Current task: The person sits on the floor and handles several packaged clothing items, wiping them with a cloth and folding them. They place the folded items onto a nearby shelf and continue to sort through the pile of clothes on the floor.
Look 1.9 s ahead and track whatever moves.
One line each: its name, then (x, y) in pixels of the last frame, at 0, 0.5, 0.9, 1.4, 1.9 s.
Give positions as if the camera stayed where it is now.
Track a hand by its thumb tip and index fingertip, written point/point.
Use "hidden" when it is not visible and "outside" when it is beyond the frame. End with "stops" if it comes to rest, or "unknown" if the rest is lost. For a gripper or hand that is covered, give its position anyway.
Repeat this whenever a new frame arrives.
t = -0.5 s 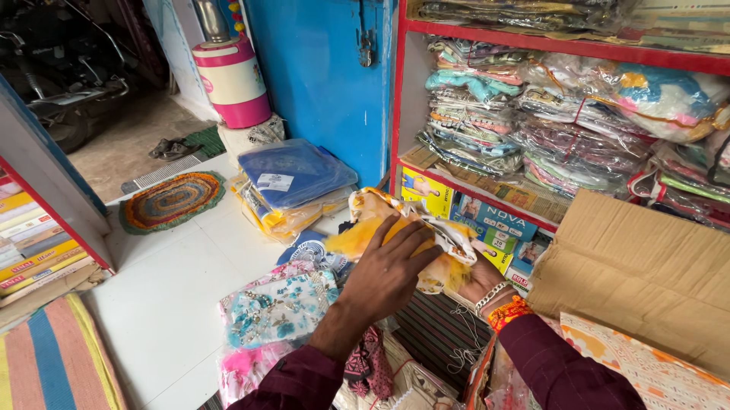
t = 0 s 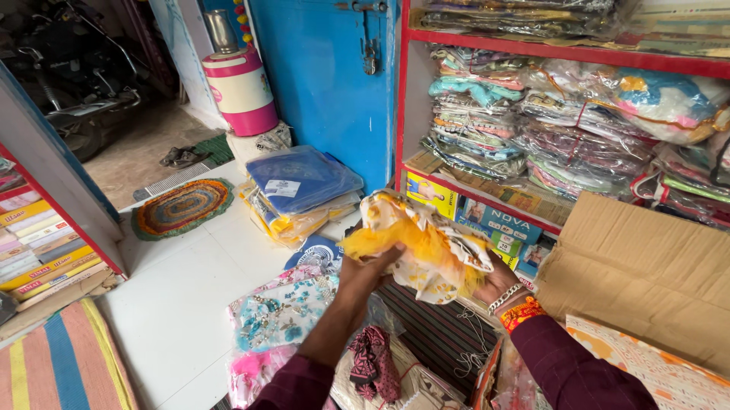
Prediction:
white and yellow floral garment: (420, 246) (421, 248) (423, 258) (395, 311) (369, 358)
left hand: (397, 251)/(379, 240) (383, 258)/(380, 243) (362, 237)/(381, 234) (381, 297)/(362, 274) (354, 349)/(338, 331)
right hand: (480, 245)/(461, 238) (467, 250)/(454, 250) (461, 259)/(454, 239) (428, 303)/(449, 272) (392, 344)/(395, 344)

